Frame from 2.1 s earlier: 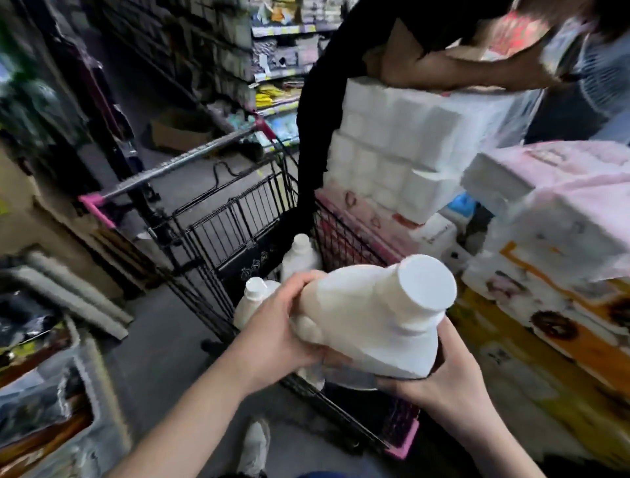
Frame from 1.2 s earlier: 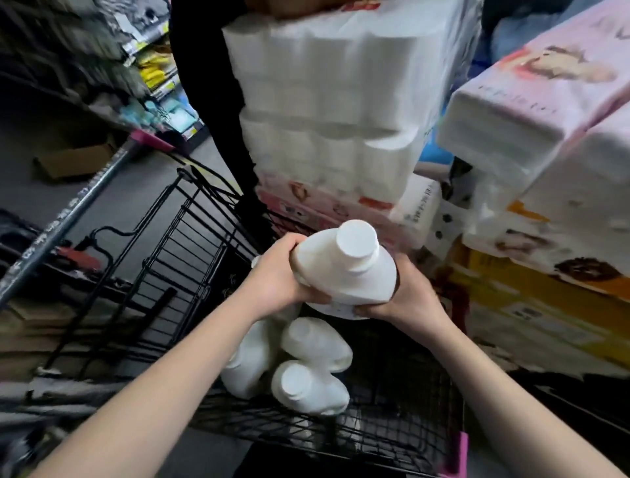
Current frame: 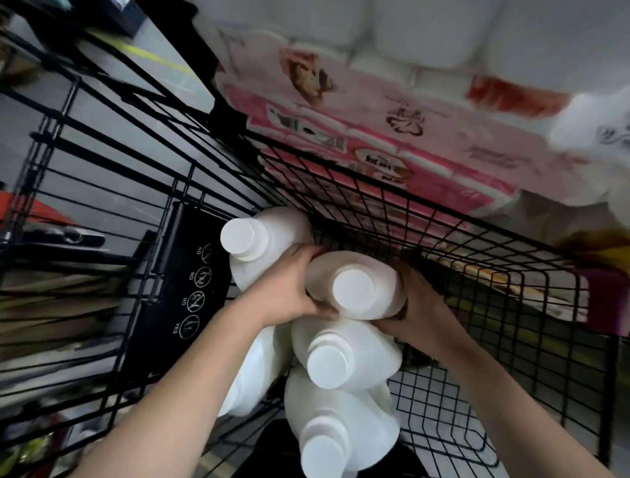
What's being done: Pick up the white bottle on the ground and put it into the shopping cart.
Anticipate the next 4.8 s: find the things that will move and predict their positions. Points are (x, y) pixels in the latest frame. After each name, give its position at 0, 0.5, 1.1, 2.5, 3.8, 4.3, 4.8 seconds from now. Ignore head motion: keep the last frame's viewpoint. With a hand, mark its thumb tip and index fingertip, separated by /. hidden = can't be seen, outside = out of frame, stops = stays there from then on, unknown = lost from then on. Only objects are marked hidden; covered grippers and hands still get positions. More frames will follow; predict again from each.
black wire shopping cart with pink corners: (315, 315) (315, 315) (315, 315) (315, 315) (291, 335) (321, 354) (390, 405)
left hand: (337, 319)/(324, 248) (359, 312)/(355, 199) unknown
right hand: (365, 325)/(385, 263) (412, 292)/(432, 223) unknown

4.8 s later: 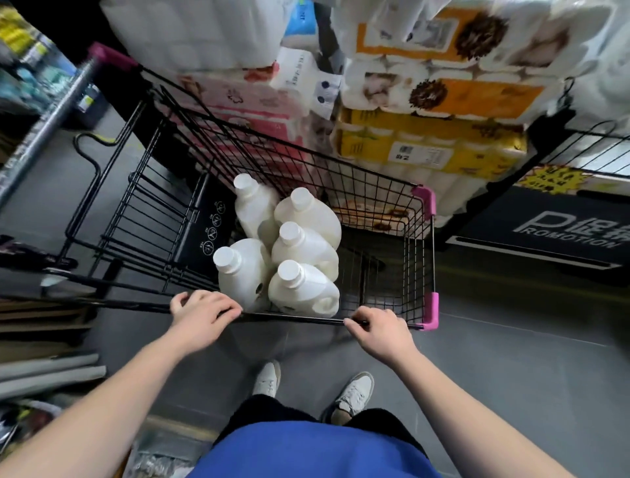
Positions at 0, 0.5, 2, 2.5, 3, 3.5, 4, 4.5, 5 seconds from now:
black wire shopping cart with pink corners: (271, 237) (318, 241) (555, 267) outside outside outside outside outside outside
left hand: (237, 307)/(242, 311) (302, 318)/(304, 326) (561, 354)/(545, 356) outside outside outside outside outside outside
right hand: (346, 319)/(353, 322) (413, 335)/(414, 338) outside outside outside outside outside outside outside

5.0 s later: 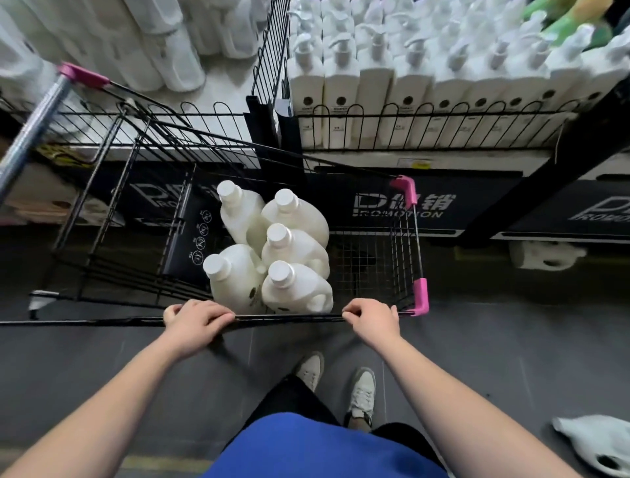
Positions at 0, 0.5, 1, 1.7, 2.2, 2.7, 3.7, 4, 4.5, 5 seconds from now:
white detergent bottle: (598, 443) (598, 443) (598, 443) (598, 443) (598, 443) (598, 443) (598, 443) (601, 442) (594, 436) (593, 430)
left hand: (230, 311)/(236, 315) (321, 275)/(320, 257) outside outside outside outside outside outside outside (608, 426)/(608, 412)
right hand: (346, 311)/(344, 313) (381, 291)/(387, 273) outside unknown

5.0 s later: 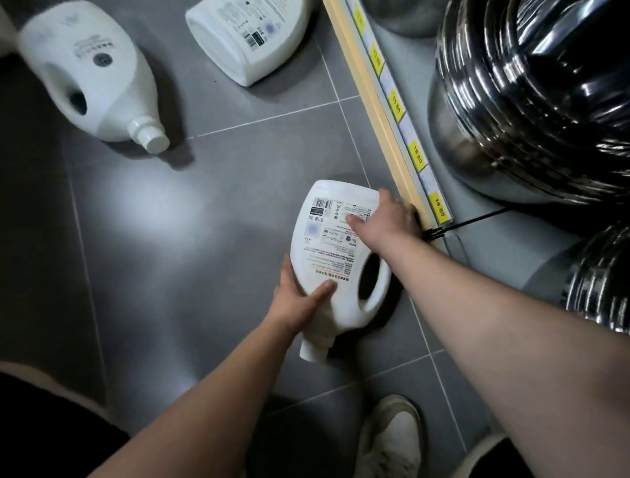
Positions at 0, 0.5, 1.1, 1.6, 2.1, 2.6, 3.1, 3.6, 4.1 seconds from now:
white detergent bottle: (340, 261) (315, 277) (306, 287) (287, 296) (270, 237) (258, 245) (243, 233) hidden hidden
left hand: (336, 284)/(303, 255) (288, 266)/(280, 231) (267, 254)/(243, 270) (273, 256)/(255, 260) (249, 219)/(219, 199) (237, 289)/(213, 220) (235, 287)/(194, 210) unknown
right hand: (345, 216)/(375, 200) (339, 276)/(384, 288) (304, 269)/(343, 246) (290, 260)/(319, 263) (280, 222)/(305, 200) (285, 291)/(284, 218) (263, 279)/(270, 201) unknown

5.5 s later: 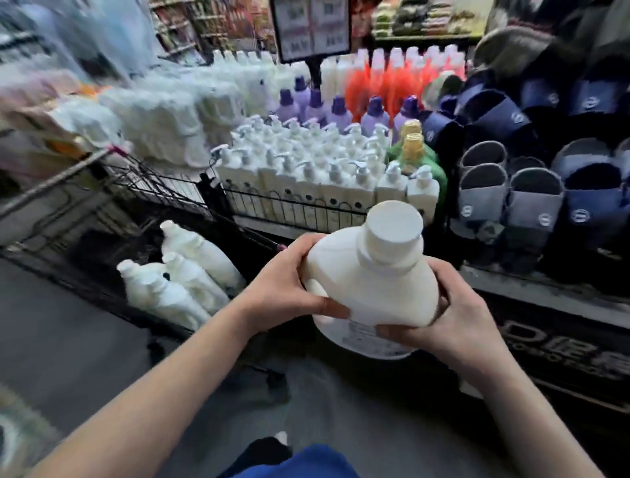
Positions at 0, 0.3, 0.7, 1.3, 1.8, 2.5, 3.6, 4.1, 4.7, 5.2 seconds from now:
white detergent bottle: (372, 291) (230, 260) (146, 236) (180, 278) (202, 308) (175, 289) hidden hidden hidden hidden
left hand: (348, 307)/(340, 241) (229, 288)/(221, 233) (150, 269)/(154, 230) (176, 302)/(187, 278) (191, 325)/(202, 303) (173, 279)/(189, 247) (304, 248)/(338, 206) (519, 325)/(553, 281) outside outside
right hand: (380, 339)/(402, 266) (255, 303)/(271, 241) (163, 278)/(183, 235) (180, 300)/(199, 280) (211, 325)/(219, 314) (187, 279)/(211, 254) (341, 282)/(387, 260) (601, 400)/outside outside outside

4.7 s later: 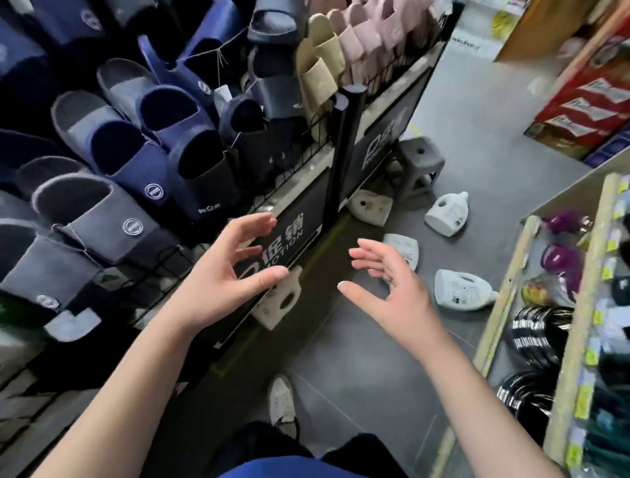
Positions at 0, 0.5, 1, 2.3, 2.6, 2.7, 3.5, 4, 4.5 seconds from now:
white detergent bottle: (279, 299) (279, 299) (279, 299) (304, 317) (304, 318) (304, 317) (314, 281) (315, 296) (313, 292)
left hand: (289, 267)/(275, 216) (301, 246)/(288, 224) (302, 279)/(297, 261) (305, 302)/(293, 289) (302, 304)/(289, 300) (303, 305)/(289, 302) (311, 289)/(299, 269) (308, 309)/(306, 283) (312, 308)/(304, 281)
right hand: (340, 288)/(355, 245) (317, 249)/(327, 233) (297, 290)/(307, 283) (317, 299)/(323, 291) (311, 297)/(321, 297) (309, 297)/(321, 296) (320, 283)/(331, 268) (321, 308)/(320, 284) (319, 301)/(316, 278)

